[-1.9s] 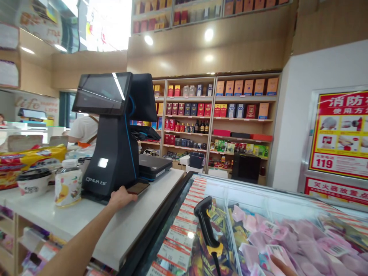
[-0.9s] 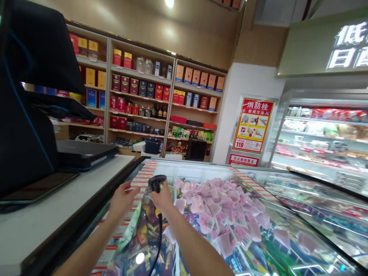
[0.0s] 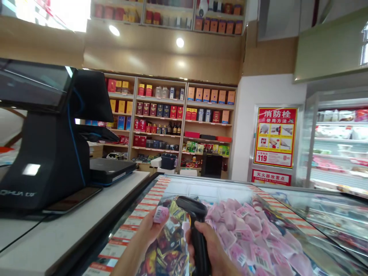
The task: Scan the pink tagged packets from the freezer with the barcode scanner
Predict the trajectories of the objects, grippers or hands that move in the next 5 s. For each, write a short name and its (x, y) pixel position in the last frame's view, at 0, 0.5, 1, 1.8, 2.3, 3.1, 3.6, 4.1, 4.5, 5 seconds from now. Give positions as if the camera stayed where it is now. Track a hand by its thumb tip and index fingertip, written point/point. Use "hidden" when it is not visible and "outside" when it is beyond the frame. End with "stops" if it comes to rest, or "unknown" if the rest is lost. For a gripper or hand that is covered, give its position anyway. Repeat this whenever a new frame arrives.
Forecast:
black and yellow barcode scanner: (197, 234) (188, 247) (213, 231) (211, 236) (200, 247) (213, 233) (220, 234) (198, 250) (195, 254) (216, 239)
pink tagged packet: (161, 215) (162, 215) (155, 214) (126, 215) stops
pink tagged packet: hidden hidden (187, 229) (176, 212) (164, 207) (151, 209) (141, 210) stops
pink tagged packet: hidden hidden hidden hidden hidden hidden (199, 214) (161, 214) (163, 215) (154, 211)
left hand: (160, 207)/(161, 207) (161, 204)/(164, 210) (159, 211)/(154, 210) (176, 220)/(175, 207) (164, 213)/(165, 203) (154, 217)/(157, 201) (197, 221)/(198, 212) (160, 211)/(160, 209) (160, 208)/(163, 207) (153, 207)/(151, 207)
right hand: (196, 221)/(188, 238) (188, 234)/(184, 243) (210, 214)/(204, 226) (211, 216)/(201, 219) (199, 231)/(190, 257) (210, 217)/(206, 223) (220, 216)/(212, 219) (197, 232)/(189, 251) (193, 237)/(186, 251) (215, 221)/(209, 229)

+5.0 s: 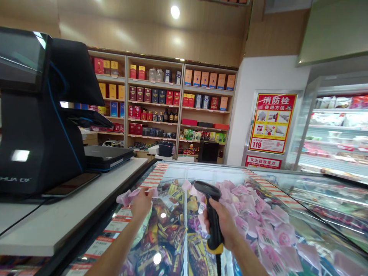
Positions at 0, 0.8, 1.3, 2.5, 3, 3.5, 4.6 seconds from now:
black and yellow barcode scanner: (212, 214) (224, 213) (213, 220) (214, 214) (218, 216) (217, 212) (234, 211)
pink tagged packet: hidden (201, 212) (174, 200) (101, 179) (104, 179) stops
pink tagged packet: hidden (187, 185) (187, 185) (187, 185) (187, 185) (182, 185) (162, 194)
left hand: (152, 189)/(150, 189) (201, 222)/(198, 210) (172, 207)/(171, 192) (105, 179)/(101, 179) (133, 172)/(131, 167) (184, 186)/(182, 184) (154, 198)/(161, 187)
right hand: (211, 199)/(206, 206) (223, 198)/(215, 203) (212, 203)/(205, 211) (211, 205)/(205, 214) (218, 202)/(211, 210) (216, 201)/(210, 211) (232, 196)/(228, 203)

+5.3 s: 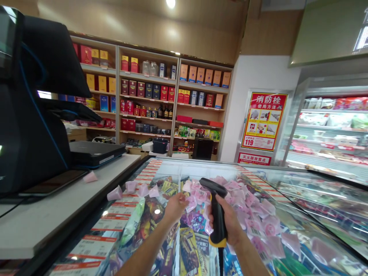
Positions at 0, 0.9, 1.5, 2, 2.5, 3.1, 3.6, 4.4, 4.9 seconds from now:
black and yellow barcode scanner: (217, 210) (195, 225) (213, 210) (208, 215) (202, 221) (214, 213) (228, 218) (208, 234) (199, 234)
pink tagged packet: (190, 202) (162, 189) (158, 192) (158, 192) (158, 192) (158, 192) (158, 192) (158, 192) hidden
pink tagged packet: (187, 186) (187, 186) (186, 185) (180, 185) (167, 193) (112, 196) (65, 199) stops
pink tagged packet: hidden hidden hidden hidden hidden hidden (198, 197) (175, 197) (157, 195)
left hand: (187, 200)/(185, 202) (159, 189)/(158, 194) (177, 189)/(183, 180) (177, 181)/(178, 182) (165, 186)/(166, 189) unknown
right hand: (217, 196)/(211, 203) (196, 206)/(186, 216) (213, 195)/(206, 204) (208, 199)/(198, 210) (202, 204)/(193, 211) (214, 199)/(206, 205) (227, 203)/(220, 212) (206, 214)/(197, 232) (196, 211)/(189, 228)

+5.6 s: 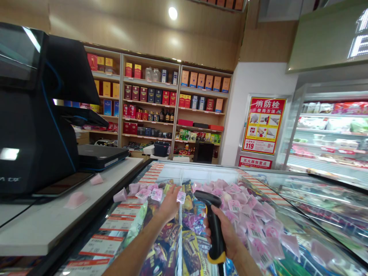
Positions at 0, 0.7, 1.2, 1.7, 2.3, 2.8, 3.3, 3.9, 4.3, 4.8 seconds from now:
black and yellow barcode scanner: (214, 224) (204, 238) (218, 229) (237, 227) (204, 242) (205, 237) (232, 222) (234, 229) (209, 235) (226, 217)
pink tagged packet: (181, 197) (172, 198) (165, 200) (167, 203) hidden hidden hidden hidden hidden hidden
pink tagged packet: hidden hidden hidden (210, 216) (167, 202) (159, 202) (153, 199) (153, 199) hidden hidden
pink tagged packet: hidden hidden hidden hidden hidden hidden (198, 190) (198, 186) (173, 196) (157, 197)
left hand: (175, 202)/(180, 187) (167, 204)/(170, 196) (160, 206)/(165, 191) (212, 224)/(207, 212) (165, 207)/(168, 195) (155, 205)/(162, 199) (174, 200)/(177, 185) (199, 192)/(197, 189) (168, 202)/(173, 197) (167, 194)/(172, 185)
right hand: (213, 205)/(205, 214) (201, 216)/(198, 236) (214, 211)/(210, 221) (233, 210)/(230, 219) (201, 218)/(196, 239) (201, 216)/(196, 229) (230, 206)/(225, 214) (232, 212)/(225, 220) (208, 213)/(202, 233) (223, 200)/(218, 209)

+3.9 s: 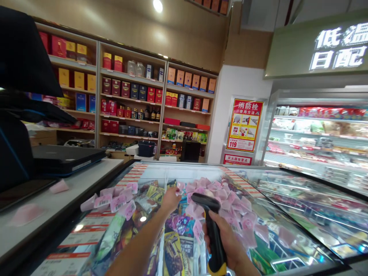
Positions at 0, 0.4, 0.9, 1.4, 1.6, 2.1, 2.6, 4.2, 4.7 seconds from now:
black and yellow barcode scanner: (212, 229) (186, 240) (204, 218) (216, 217) (207, 221) (187, 242) (218, 227) (202, 233) (221, 233)
pink tagged packet: (180, 188) (151, 201) (132, 204) (132, 204) (132, 204) hidden hidden hidden hidden
pink tagged packet: hidden hidden hidden (180, 186) (173, 189) (154, 202) (148, 201) hidden hidden
pink tagged packet: hidden hidden hidden hidden hidden hidden hidden (141, 204) (133, 210)
left hand: (181, 194)/(179, 190) (147, 207)/(152, 201) (145, 199)/(152, 189) (181, 185)/(179, 183) (172, 186)/(174, 186) (152, 197)/(155, 200) (149, 197)/(150, 191) (137, 206)/(138, 205) (187, 208)/(189, 200)
right hand: (211, 212)/(204, 221) (186, 216)/(180, 238) (202, 201)/(197, 211) (213, 202)/(208, 214) (207, 203)/(200, 212) (186, 217)/(179, 235) (215, 209)/(210, 220) (201, 212)/(195, 224) (218, 213)/(213, 224)

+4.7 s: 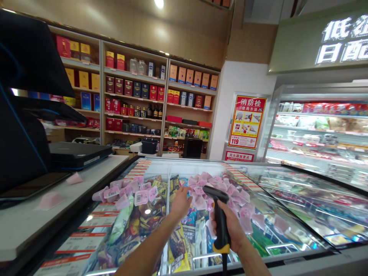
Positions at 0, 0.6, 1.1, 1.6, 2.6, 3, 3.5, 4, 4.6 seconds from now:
black and yellow barcode scanner: (220, 217) (200, 224) (182, 230) (190, 223) (209, 209) (190, 223) (198, 218) (222, 210) (224, 215)
pink tagged packet: (191, 192) (169, 194) (154, 191) (148, 188) (147, 200) hidden hidden hidden hidden
pink tagged packet: hidden hidden hidden hidden (186, 197) (159, 193) (147, 193) hidden hidden
left hand: (189, 197)/(191, 191) (168, 187)/(168, 187) (151, 185)/(153, 185) (148, 183)/(146, 181) (185, 202)/(185, 198) (157, 201)/(159, 193) (144, 197)/(148, 190) (153, 201)/(162, 200) (197, 196)/(195, 193)
right hand: (218, 201)/(213, 210) (198, 205)/(193, 216) (181, 211)/(176, 226) (187, 205)/(184, 218) (206, 194)/(203, 201) (188, 204)/(185, 221) (195, 201)/(191, 210) (219, 195)/(217, 206) (221, 200)/(217, 212)

